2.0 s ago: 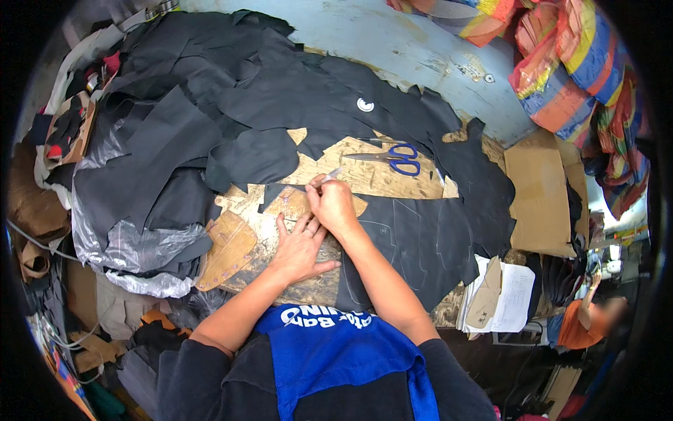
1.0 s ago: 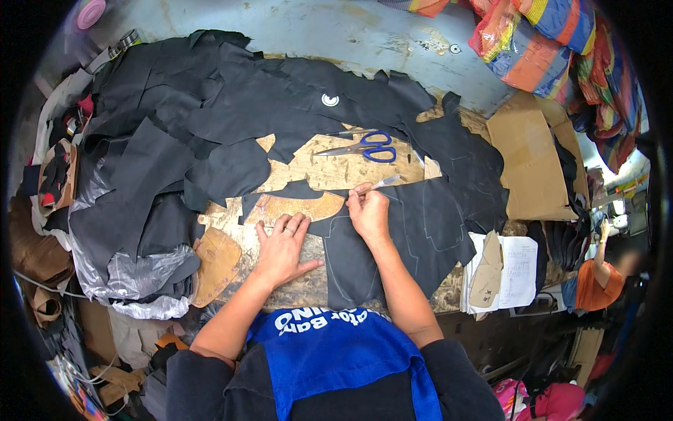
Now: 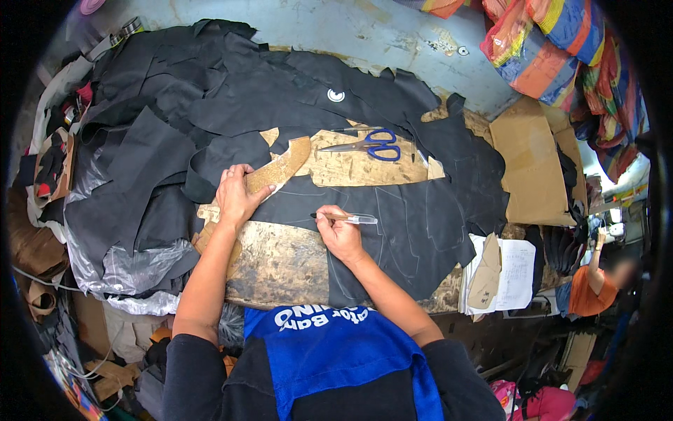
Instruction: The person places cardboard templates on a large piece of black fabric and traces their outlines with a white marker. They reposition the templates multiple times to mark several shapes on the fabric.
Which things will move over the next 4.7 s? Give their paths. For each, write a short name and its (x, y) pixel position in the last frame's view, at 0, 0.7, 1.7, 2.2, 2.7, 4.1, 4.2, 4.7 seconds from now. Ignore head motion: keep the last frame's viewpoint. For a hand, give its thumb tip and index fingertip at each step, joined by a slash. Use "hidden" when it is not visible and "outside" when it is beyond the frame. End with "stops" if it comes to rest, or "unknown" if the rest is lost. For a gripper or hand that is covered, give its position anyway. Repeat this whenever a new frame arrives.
white marking pen: (349, 219) (354, 217) (384, 211) (458, 275) (452, 271) (406, 261) (408, 260) (395, 250)
curved brown and cream cardboard template: (280, 168) (277, 168) (279, 166) (318, 213) (379, 250) (371, 237) (371, 237) hidden
small black leather piece: (223, 163) (223, 163) (223, 163) (223, 163) (223, 163) (229, 158) (229, 158) (310, 191)
left hand: (271, 189)/(250, 173) (269, 188)/(248, 174) (255, 173)/(247, 165) (304, 203)/(300, 194) (384, 230)/(392, 224) (221, 161)/(204, 151) (226, 149)/(221, 146) (305, 227)/(291, 169)
right hand: (319, 217)/(320, 215) (322, 213)/(323, 212) (351, 210)/(350, 210) (439, 257)/(436, 257) (434, 254)/(432, 252) (396, 250)/(410, 237) (396, 245)/(410, 233) (341, 229)/(343, 188)

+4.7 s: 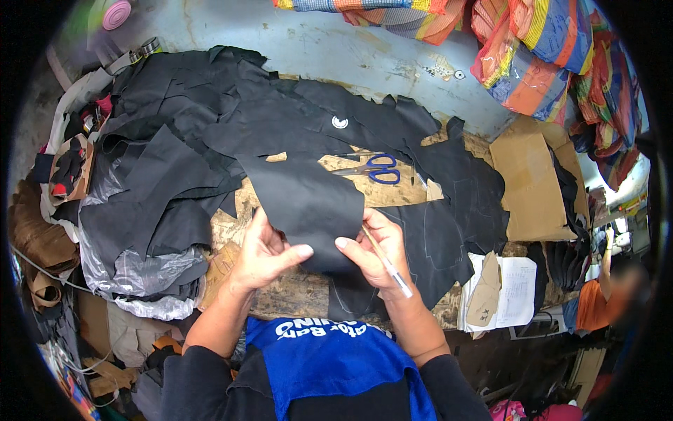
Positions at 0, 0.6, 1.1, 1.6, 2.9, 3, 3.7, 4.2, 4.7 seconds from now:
white marking pen: (387, 263) (429, 258) (402, 279) (391, 292) (459, 272) (450, 273) (451, 198) (411, 229) (374, 229)
curved brown and cream cardboard template: hidden hidden (371, 252) (370, 246) (409, 223) (402, 223) (416, 152) (383, 193) (379, 194)
small black leather piece: (310, 208) (327, 209) (321, 261) (315, 260) (326, 265) (321, 261) (344, 169) (317, 128) hidden
long black leather piece: hidden hidden hidden hidden hidden hidden (202, 156) (217, 132) (238, 76)
left hand: (304, 239)/(294, 189) (275, 232)/(272, 193) (278, 273)/(275, 257) (276, 255)/(266, 235) (272, 239)/(277, 207) (271, 236)/(275, 203) (287, 170)/(269, 125) (226, 139)/(193, 135) (202, 45)/(199, 32)
right hand: (337, 243)/(340, 207) (384, 253)/(388, 204) (390, 265)/(399, 246) (379, 282)/(395, 266) (421, 259)/(433, 237) (413, 258)/(426, 238) (423, 176)/(437, 171) (393, 207)/(405, 205) (341, 206)/(337, 200)

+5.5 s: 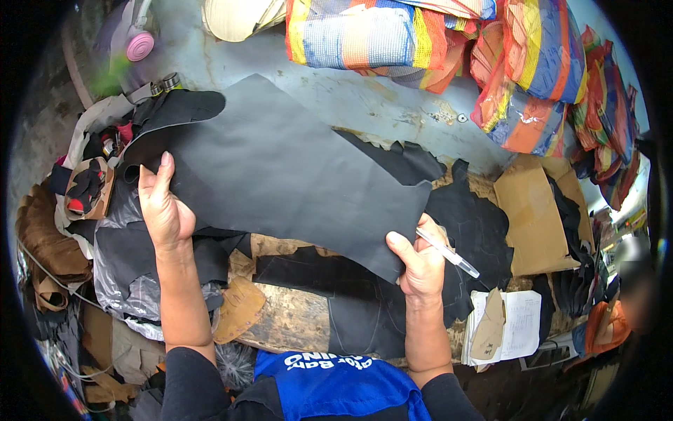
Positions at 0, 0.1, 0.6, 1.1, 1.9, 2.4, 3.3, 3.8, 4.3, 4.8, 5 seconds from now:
white marking pen: (447, 253) (449, 254) (420, 280) (394, 285) (401, 317) (399, 322) (346, 261) (340, 253) (422, 314) (433, 311) (398, 296)
curved brown and cream cardboard template: (387, 238) (387, 238) (388, 237) (387, 238) (355, 281) (348, 282) (324, 272) (326, 278) (350, 282) stops
long black leather piece: (284, 174) (284, 176) (310, 262) (314, 284) (295, 285) stops
left hand: (165, 156)/(161, 154) (164, 163)/(160, 155) (229, 252)/(224, 239) (250, 288)/(246, 274) (367, 331)/(364, 301) (365, 336)/(360, 302) (371, 338)/(367, 302) (371, 337)/(372, 304) (372, 336)/(373, 302) (369, 333)/(371, 301) (346, 279)/(344, 259)
right hand: (388, 236)/(398, 212) (392, 237)/(399, 214) (393, 272)/(404, 260) (388, 276)/(409, 259) (389, 306)/(398, 295) (387, 312)/(394, 304) (324, 276)/(329, 277) (319, 256)/(323, 257) (400, 306)/(402, 310) (412, 300)/(412, 302) (364, 294)/(364, 296)

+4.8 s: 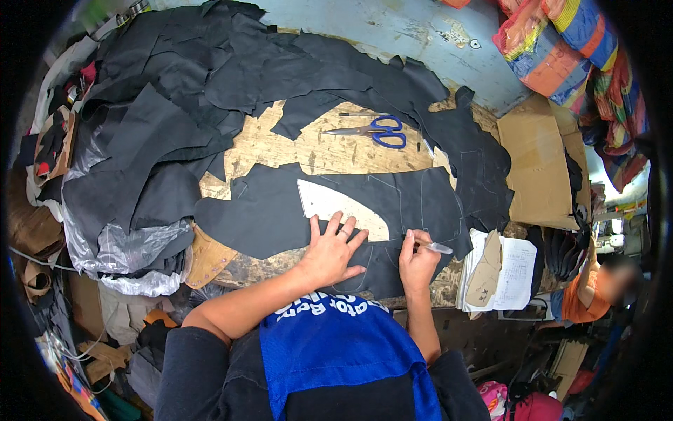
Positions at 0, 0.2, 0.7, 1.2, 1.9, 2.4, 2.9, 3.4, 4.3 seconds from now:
white marking pen: (432, 247) (395, 226) (357, 220) (416, 222) (394, 214) (468, 200) (480, 178) (490, 206) (488, 218)
curved brown and cream cardboard template: (341, 207) (342, 205) (345, 208) (350, 232) (342, 244) (293, 155) (278, 160) (278, 160) hidden
long black leather piece: (279, 214) (279, 214) (279, 214) (279, 214) (279, 214) (279, 214) (279, 214) (349, 155) (326, 138)
irregular black leather piece with traced outlines: (478, 156) (478, 156) (478, 156) (478, 156) (478, 156) (474, 164) (475, 138) (485, 162) (485, 162)
left hand: (360, 268)/(364, 231) (336, 203)/(333, 180) (312, 177)/(315, 167) (340, 247)/(342, 218) (336, 260)/(334, 235) (301, 193)/(282, 156) (351, 230)/(351, 216) (327, 181)/(347, 143) (316, 206)/(324, 163)
right hand: (409, 232)/(409, 234) (356, 222)/(355, 224) (327, 220)/(328, 218) (383, 212)/(380, 213) (365, 204)/(363, 206) (472, 197)/(480, 200) (488, 160)/(492, 157) (448, 193)/(464, 171) (458, 210)/(476, 196)

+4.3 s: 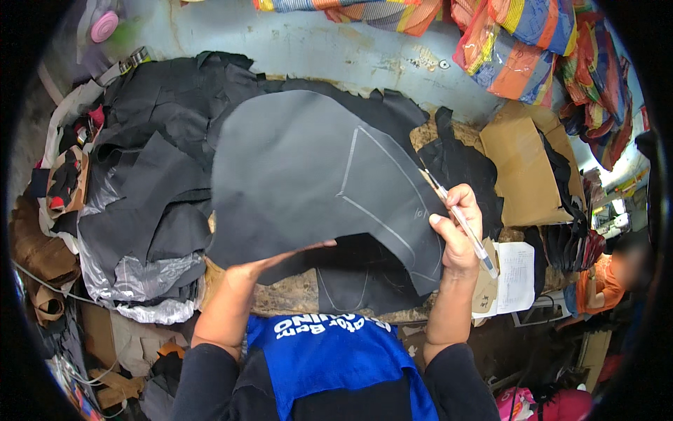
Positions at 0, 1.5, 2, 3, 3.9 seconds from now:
white marking pen: (463, 224) (449, 272) (388, 289) (484, 288) (512, 334)
curved brown and cream cardboard template: hidden (279, 192) (347, 225) (478, 277) (479, 272)
long black leather piece: (316, 174) (341, 238) stops
left hand: (310, 233)/(311, 195) (270, 207)/(255, 189) (338, 239)/(331, 234) (243, 278)/(231, 256) (244, 274)/(232, 258)
right hand: (434, 222)/(448, 206) (439, 259)/(445, 253) (359, 257)/(374, 241) (480, 281)/(496, 278) (529, 319)/(512, 314)

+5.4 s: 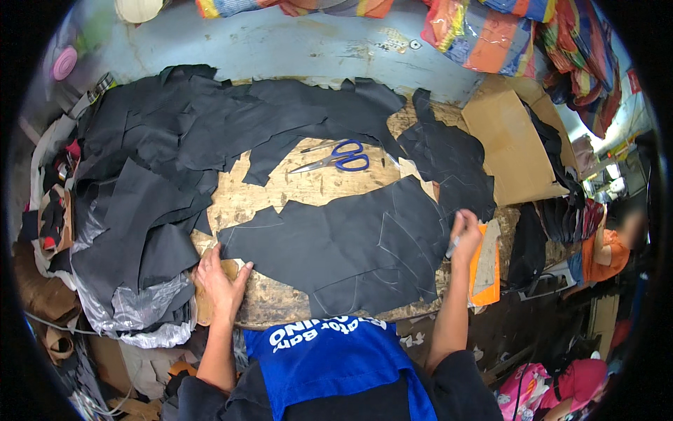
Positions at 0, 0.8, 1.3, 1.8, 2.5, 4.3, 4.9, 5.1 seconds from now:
white marking pen: (453, 246) (472, 169) (453, 152) (406, 190) (486, 266) (311, 192) (433, 200) (420, 228)
rounded brown cardboard template: (212, 289) (212, 289) (218, 284) (227, 298) (465, 246) stops
bunch of pointed cardboard templates: hidden (450, 150) (425, 160) (386, 202) (386, 208) (286, 163) (294, 164) (294, 164)
white template with dark spots: hidden hidden hidden hidden hidden hidden (391, 166) (388, 196)
left hand: (249, 267)/(217, 245) (256, 258)/(223, 239) (191, 255)/(193, 242) (226, 294)/(189, 266) (260, 250)/(239, 233) (271, 254)/(248, 234) (224, 241)/(217, 229) (224, 237)/(208, 224)
right hand: (460, 212)/(462, 210) (464, 152)/(471, 149) (439, 149)/(443, 146) (402, 180)/(418, 171) (472, 247)/(485, 233) (304, 186)/(306, 165) (406, 177)/(407, 173) (404, 205)/(409, 197)

